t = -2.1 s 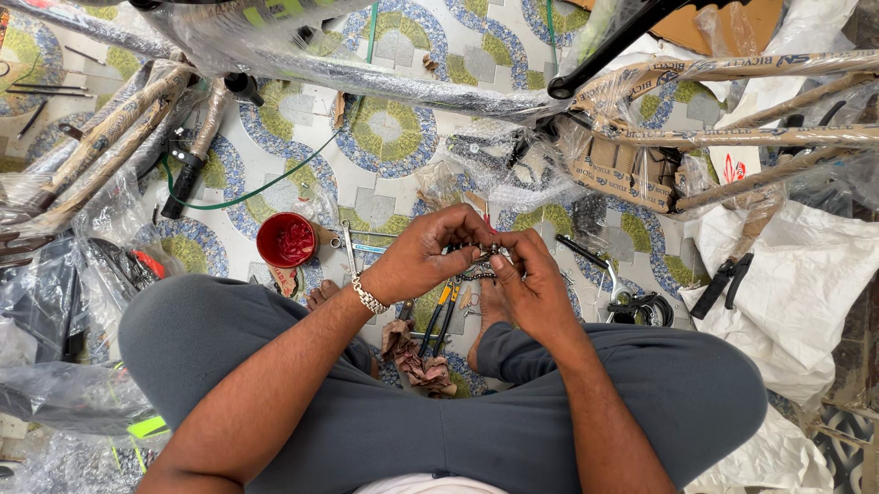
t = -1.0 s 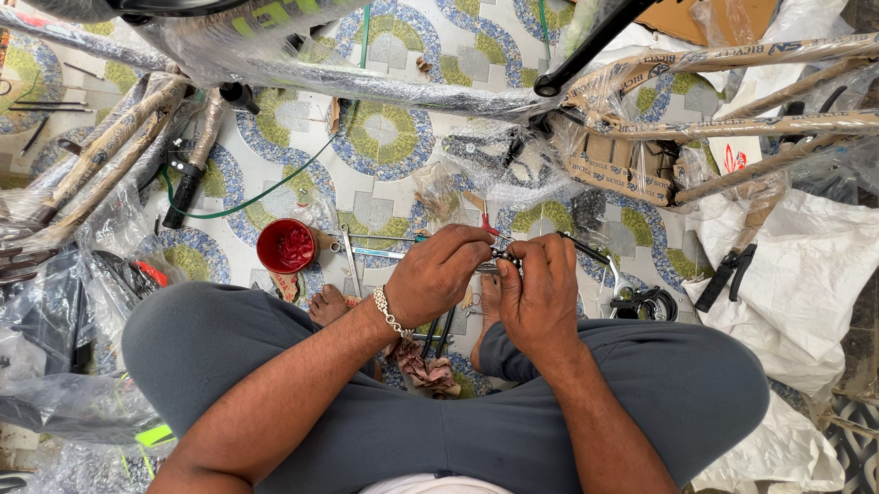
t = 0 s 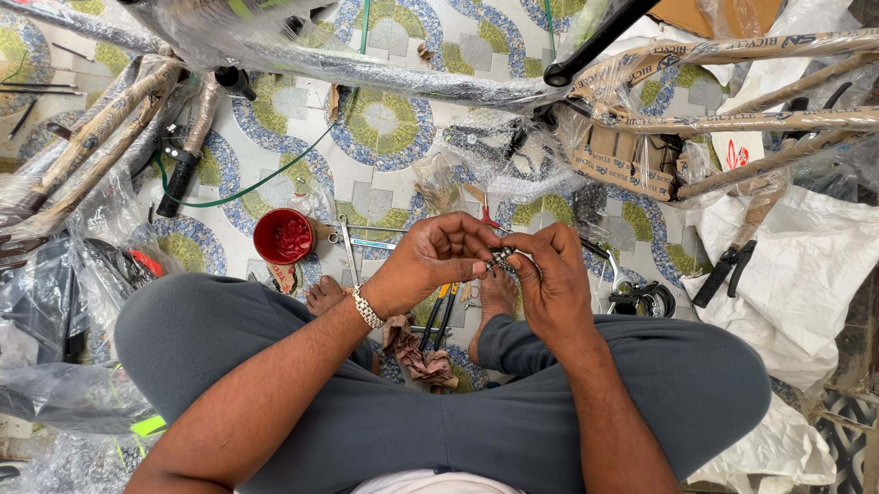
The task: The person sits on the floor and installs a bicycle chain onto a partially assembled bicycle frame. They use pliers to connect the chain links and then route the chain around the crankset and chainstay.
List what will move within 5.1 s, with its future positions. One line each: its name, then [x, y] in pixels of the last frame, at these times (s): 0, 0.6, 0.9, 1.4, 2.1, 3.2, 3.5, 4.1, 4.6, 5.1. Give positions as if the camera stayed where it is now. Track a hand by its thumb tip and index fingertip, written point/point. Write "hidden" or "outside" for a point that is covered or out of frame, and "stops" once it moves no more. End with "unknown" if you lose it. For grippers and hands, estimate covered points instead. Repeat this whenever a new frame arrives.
bicycle chain: [501, 259] [481, 256] [472, 262] [478, 255] [481, 253] [478, 250] [482, 250] [479, 253] stops
left hand: [481, 267]/[489, 243] [473, 250]/[477, 249] [475, 251]/[478, 247] [477, 253]/[483, 248] [479, 252]/[484, 245] [475, 249]/[479, 241] [480, 256]/[481, 248] [475, 256]/[479, 243] [471, 262]/[484, 241] [466, 247]/[481, 223]
right hand: [506, 258]/[503, 243] [492, 261]/[497, 252] [489, 267]/[483, 263] [490, 264]/[488, 261] [489, 260]/[482, 267] [493, 255]/[482, 255] [490, 254]/[485, 257] [526, 244]/[505, 255] [486, 257]/[483, 243] [484, 263]/[488, 260]

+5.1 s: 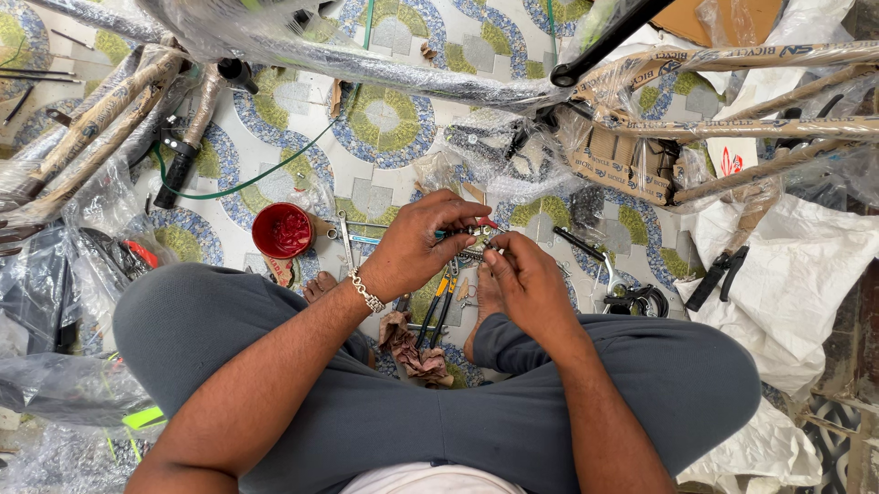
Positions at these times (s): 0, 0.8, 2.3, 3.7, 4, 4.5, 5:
bicycle chain: [479, 243] [601, 275] [751, 129] outside outside [827, 96] [715, 121]
left hand: [472, 239]/[487, 215] [433, 166]/[439, 142] outside outside outside [527, 209]/[529, 178] [503, 240]/[480, 193]
right hand: [489, 256]/[492, 253] [855, 229]/[811, 223] [878, 19]/outside outside outside [544, 195]/[547, 164] [532, 230]/[535, 203]

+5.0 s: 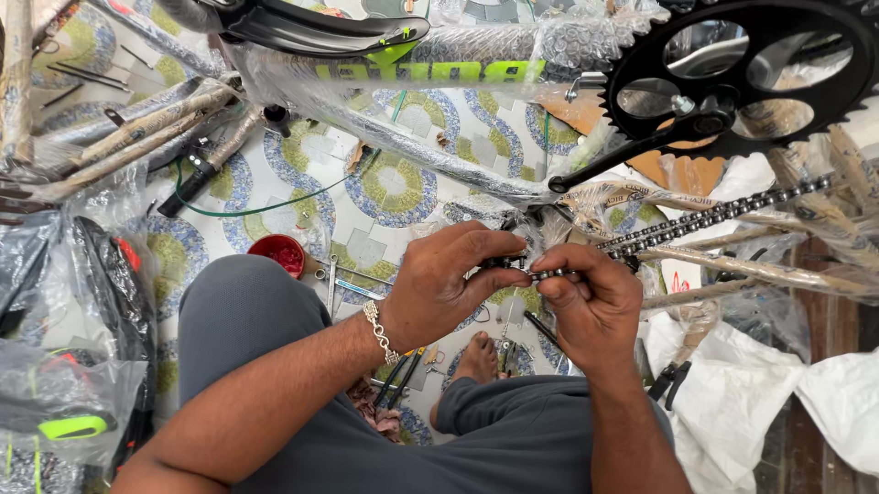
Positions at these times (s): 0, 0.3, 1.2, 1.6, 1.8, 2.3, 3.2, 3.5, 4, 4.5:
bicycle chain: [673, 229] [650, 229] [649, 234] [657, 228] [663, 230] [659, 232] [671, 230] stops
left hand: [522, 283]/[515, 244] [517, 278]/[515, 243] [517, 281]/[515, 250] [503, 259]/[508, 258] [502, 275]/[498, 272] [499, 288]/[496, 287] [498, 286]/[497, 286] [502, 290]/[498, 289] stops
right hand: [542, 282]/[546, 264] [534, 276]/[541, 256] [541, 252]/[543, 240] [524, 261]/[527, 247] [518, 268]/[519, 257] [532, 320]/[565, 288] [530, 321]/[524, 306] [522, 322]/[515, 312] [518, 312]/[515, 302] [514, 309]/[514, 300]

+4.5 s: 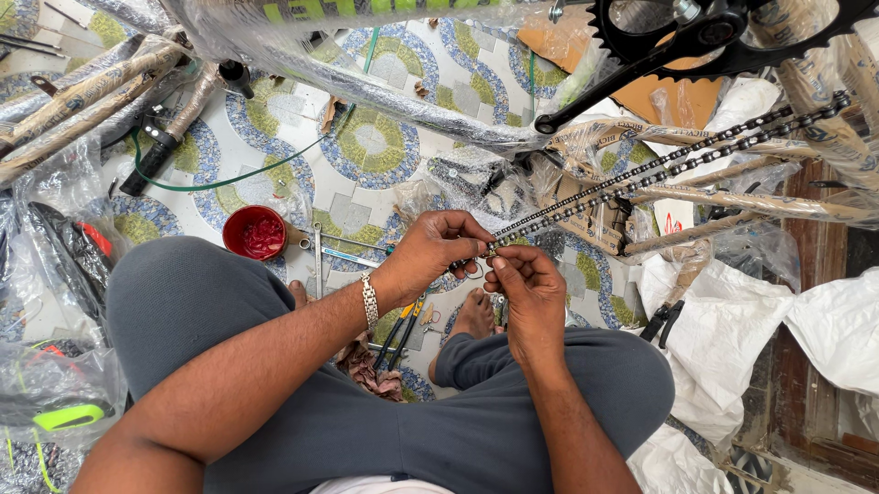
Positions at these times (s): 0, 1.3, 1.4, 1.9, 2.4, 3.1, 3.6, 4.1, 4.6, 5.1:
left hand: [481, 245]/[487, 245] [491, 260]/[489, 247] [489, 261]/[491, 249] [488, 262]/[489, 251] [492, 259]/[496, 255] [493, 261]/[495, 257] [482, 240]/[486, 239] [487, 253]/[491, 250] [488, 255]/[492, 253] [490, 263]/[495, 255]
right hand: [499, 263]/[499, 253] [499, 259]/[504, 251] [500, 260]/[505, 253] [504, 257]/[513, 252] [510, 259]/[521, 255] [512, 262]/[523, 257] [511, 272]/[510, 250] [509, 269]/[526, 259] [507, 265]/[518, 262] [509, 264]/[527, 264]

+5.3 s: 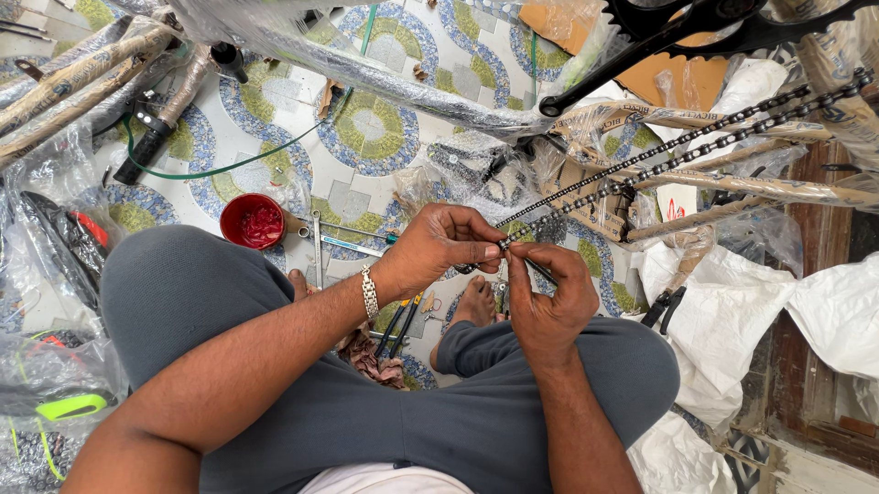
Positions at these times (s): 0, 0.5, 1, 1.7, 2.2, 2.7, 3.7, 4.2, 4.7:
bicycle chain: [676, 155] [645, 165] [554, 185] [639, 154] [690, 171] [681, 162] [674, 160] stops
pink-handled pliers: [501, 303] hidden hidden hidden [694, 285] [581, 286] [599, 294] [592, 299] [593, 305]
left hand: [493, 248]/[498, 241] [496, 241]/[497, 231] [458, 231]/[458, 223] [479, 208]/[482, 198] [495, 228]/[493, 207] [488, 240]/[483, 218] [502, 247]/[504, 237] [509, 261]/[511, 251] [511, 264]/[514, 258]
right hand: [511, 253]/[529, 250] [608, 251]/[639, 252] [569, 340]/[575, 336] [482, 347]/[485, 331] [678, 341]/[694, 291] [647, 342]/[618, 294] [656, 355]/[643, 323] [651, 368]/[627, 317] [648, 367]/[631, 315]

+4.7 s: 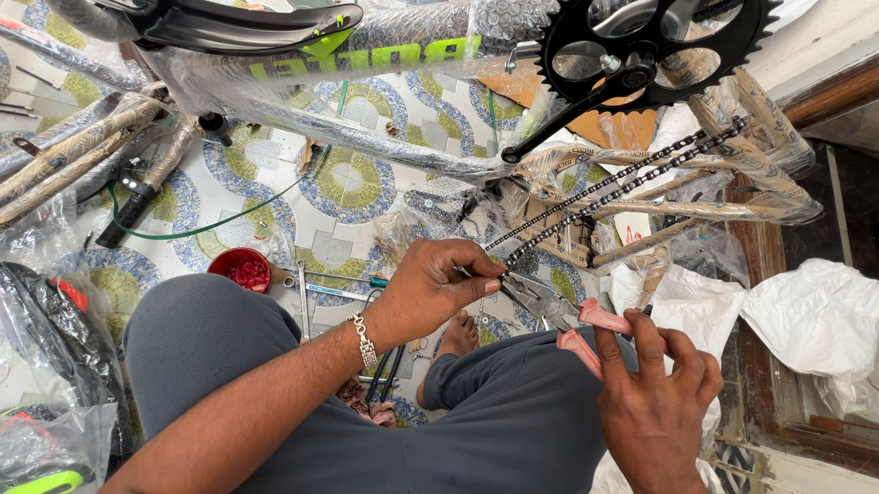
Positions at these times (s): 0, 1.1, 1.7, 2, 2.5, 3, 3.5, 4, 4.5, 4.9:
pink-handled pliers: [573, 320] [574, 321] [577, 316] [570, 330] [524, 341] [510, 343] [504, 346] stops
left hand: [495, 285]/[498, 279] [497, 283]/[497, 275] [497, 277]/[506, 261] [489, 269]/[497, 247] [496, 275]/[508, 257] [497, 283]/[506, 267] [494, 286]/[505, 270] [497, 290]/[510, 277] [500, 292]/[515, 279] [491, 281]/[507, 266]
right hand: [628, 370]/[606, 324] [628, 377]/[609, 325] [618, 377]/[600, 320] [570, 400]/[564, 331] [504, 402]/[510, 341] [483, 405]/[499, 340] [479, 402]/[494, 341] [475, 395]/[492, 344] [477, 390]/[469, 366] [472, 405]/[492, 348]

